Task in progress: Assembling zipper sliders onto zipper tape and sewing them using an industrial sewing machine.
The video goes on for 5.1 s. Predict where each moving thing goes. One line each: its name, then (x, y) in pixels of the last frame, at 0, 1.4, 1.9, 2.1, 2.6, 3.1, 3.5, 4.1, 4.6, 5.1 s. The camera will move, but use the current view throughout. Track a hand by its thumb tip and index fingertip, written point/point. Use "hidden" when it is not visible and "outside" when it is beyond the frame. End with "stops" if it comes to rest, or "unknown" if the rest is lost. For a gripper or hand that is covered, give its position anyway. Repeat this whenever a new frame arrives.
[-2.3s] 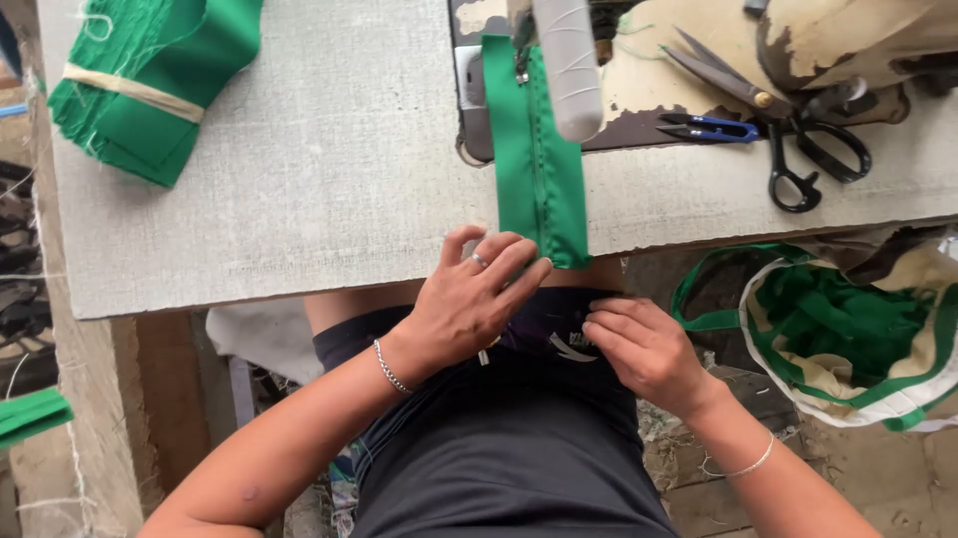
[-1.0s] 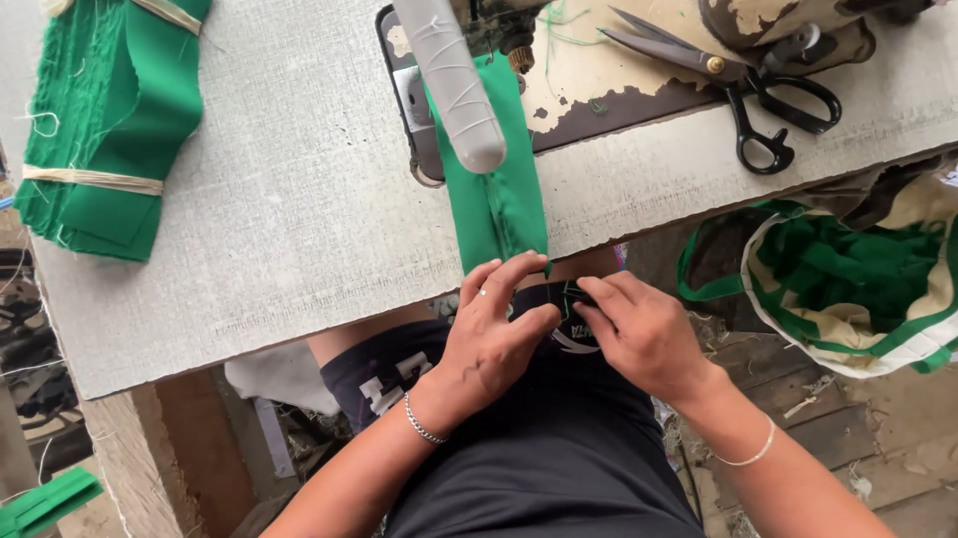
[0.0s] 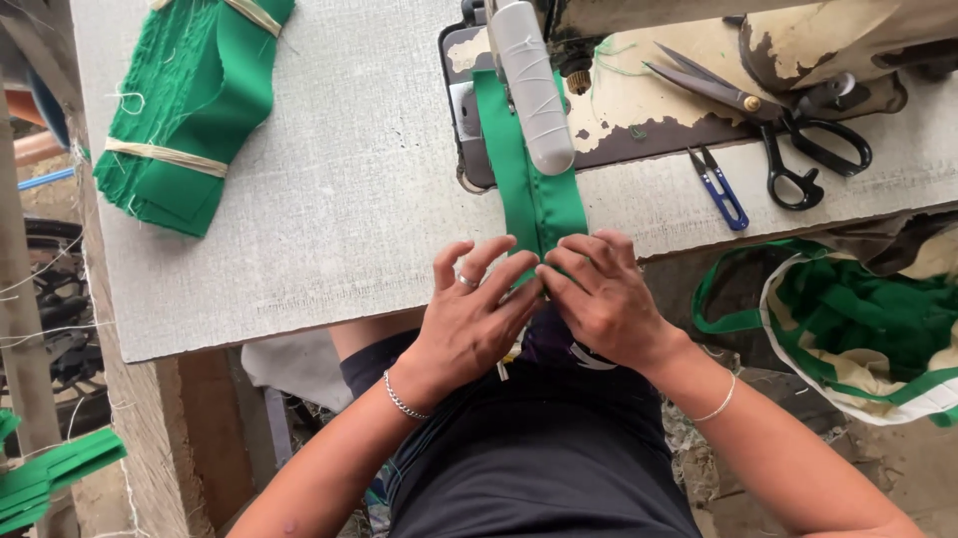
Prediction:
green fabric zipper panel: (531, 187) (528, 192) (551, 143) (549, 124) (499, 99) (492, 73) (496, 63) (535, 85) stops
left hand: (539, 292)/(543, 279) (525, 266)/(537, 232) (526, 221)/(518, 210) (520, 192)/(511, 184) (521, 192)/(525, 159) (525, 168)/(512, 159) (516, 155)/(502, 157) (500, 137)/(504, 149) (508, 144)/(513, 133) (509, 132)/(504, 145)
right hand: (545, 281)/(538, 269) (541, 267)/(536, 247) (534, 230)/(540, 220) (530, 203)/(537, 193) (547, 182)/(536, 154) (537, 160)/(541, 150) (530, 146)/(536, 147) (535, 133)/(536, 142) (536, 137)/(539, 145) (531, 126)/(531, 131)

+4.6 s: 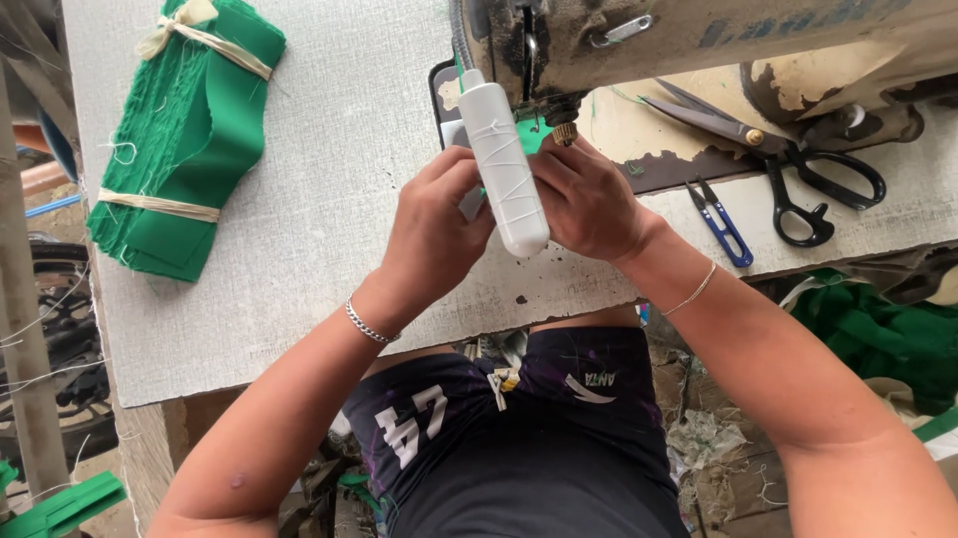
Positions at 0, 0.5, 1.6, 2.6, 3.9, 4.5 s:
left hand: (496, 190)/(500, 180) (495, 180)/(492, 192) (502, 196)/(495, 204) (492, 193)/(497, 195) (507, 198)/(492, 213) (504, 202)/(491, 215)
right hand: (526, 180)/(530, 187) (519, 171)/(520, 175) (521, 192)/(530, 199) (517, 194)/(530, 203) (536, 210)/(542, 208) (526, 205)/(533, 213)

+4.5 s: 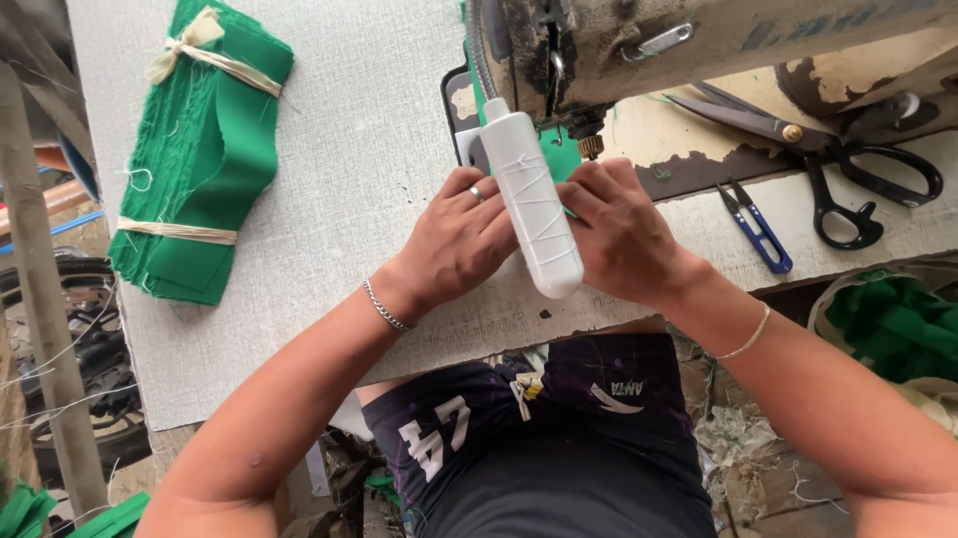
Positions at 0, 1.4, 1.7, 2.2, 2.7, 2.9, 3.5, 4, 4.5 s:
green fabric zipper panel: (554, 149) (554, 145) (509, 125) (500, 128) (487, 101) stops
left hand: (523, 217)/(509, 229) (526, 217)/(511, 237) (525, 224)/(518, 235) (503, 248)/(527, 231) (496, 194)/(531, 168) (499, 191)/(519, 172) (494, 188)/(520, 172) (517, 176)/(514, 172) (524, 167)/(512, 170)
right hand: (546, 217)/(553, 224) (533, 220)/(544, 223) (528, 227)/(533, 223) (554, 258)/(558, 260) (568, 196)/(557, 171) (579, 155)/(603, 185) (595, 113)/(565, 149) (579, 119)/(565, 138) (579, 122)/(581, 140)

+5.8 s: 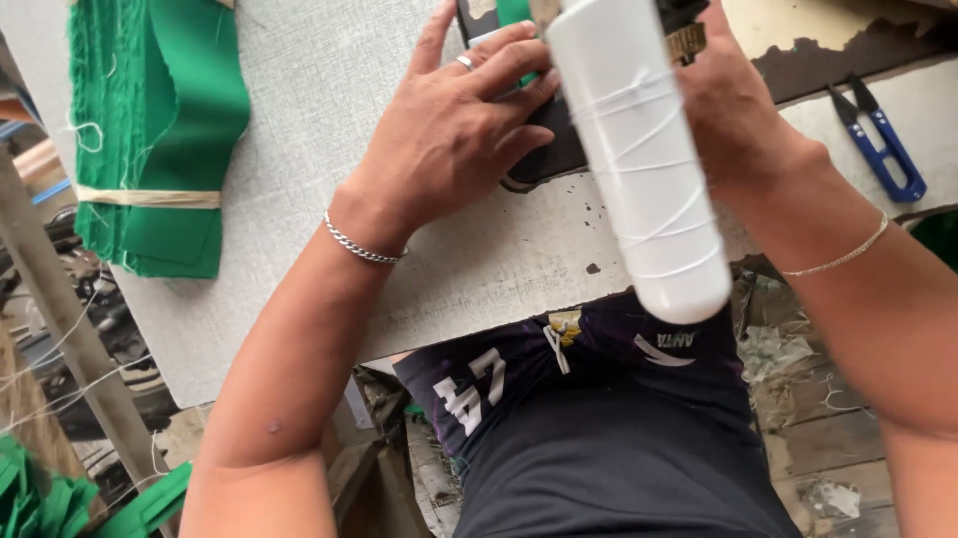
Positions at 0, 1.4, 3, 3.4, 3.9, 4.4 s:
green fabric zipper panel: (513, 15) (503, 31) (505, 28) (521, 30) (394, 56) (379, 53)
left hand: (550, 134)/(556, 81) (542, 137)/(528, 77) (547, 133)/(532, 75) (529, 122)/(518, 51) (533, 147)/(519, 101) (517, 123)/(517, 112)

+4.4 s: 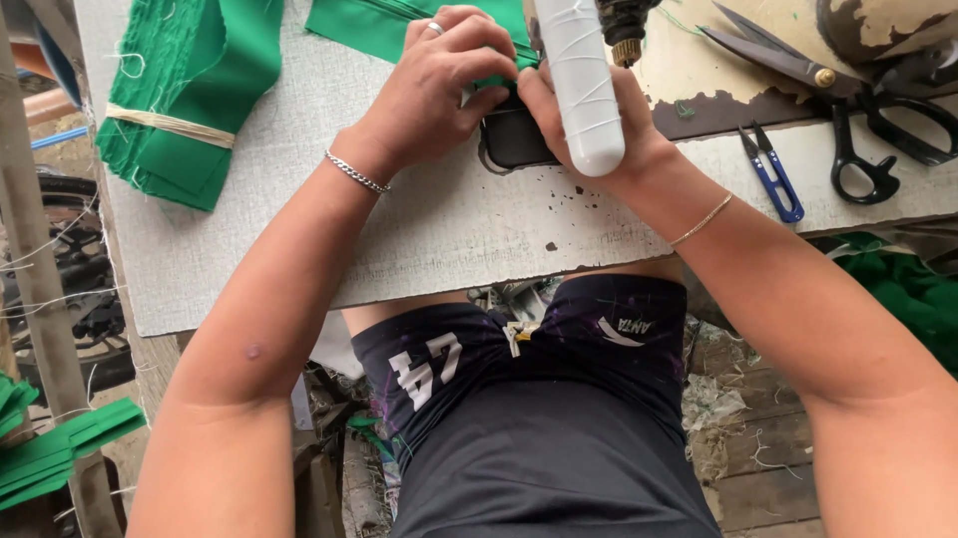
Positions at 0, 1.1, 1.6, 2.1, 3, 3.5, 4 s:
green fabric zipper panel: (404, 22) (401, 89) (402, 74) (404, 73) (397, 67) (387, 58) (374, 50)
left hand: (505, 101)/(507, 88) (537, 82)/(516, 98) (517, 127)/(528, 106) (535, 135)/(529, 119) (524, 139)/(549, 100) (523, 125)/(539, 87) (504, 101)/(497, 94)
right hand: (539, 81)/(551, 109) (552, 99)/(552, 92) (555, 134)/(550, 109) (587, 120)/(591, 139) (558, 110)/(571, 117) (559, 106)/(568, 104) unknown

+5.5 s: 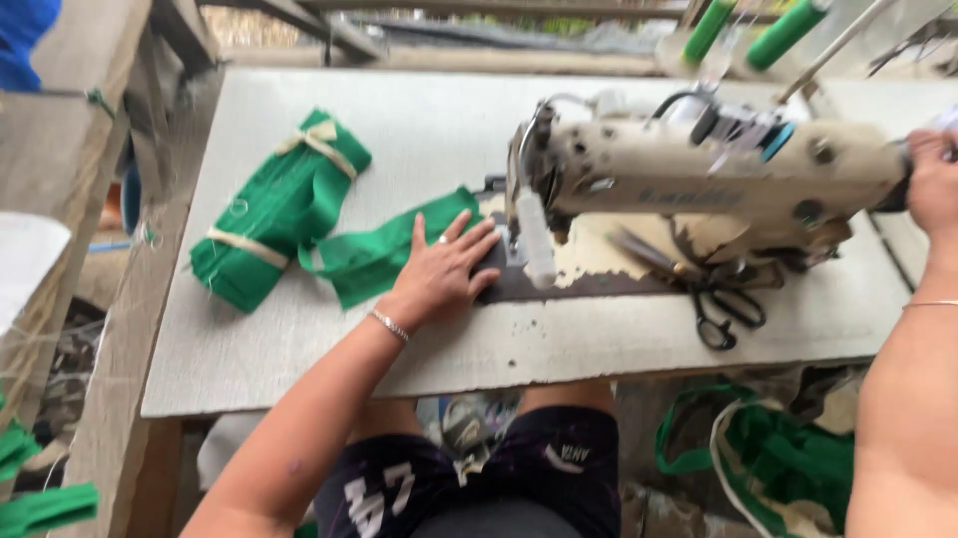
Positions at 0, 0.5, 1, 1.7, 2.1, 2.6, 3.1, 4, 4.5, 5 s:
green fabric zipper panel: (392, 248) (393, 249) (266, 347) (293, 364) (290, 361) (395, 324) (408, 324) (431, 353) (447, 355) (444, 354)
blue thread snips: hidden hidden hidden (393, 308) (409, 300) (606, 275) (621, 279) stops
left hand: (498, 272)/(500, 232) (500, 253)/(491, 218) (387, 309)/(359, 278) (368, 337)/(366, 312) (369, 340)/(367, 315) (468, 351)/(478, 343) (461, 347)/(454, 302) (440, 380)/(448, 354) (444, 358)/(462, 345) (444, 289)/(433, 288)
right hand: (933, 131)/(916, 139) (909, 212)/(893, 225) (809, 300)/(824, 326) (408, 323)/(400, 298) (430, 311)/(420, 296) (592, 291)/(588, 269) (488, 377)/(505, 306) (458, 401)/(456, 327) (455, 381)/(452, 342) (451, 381)/(451, 341)

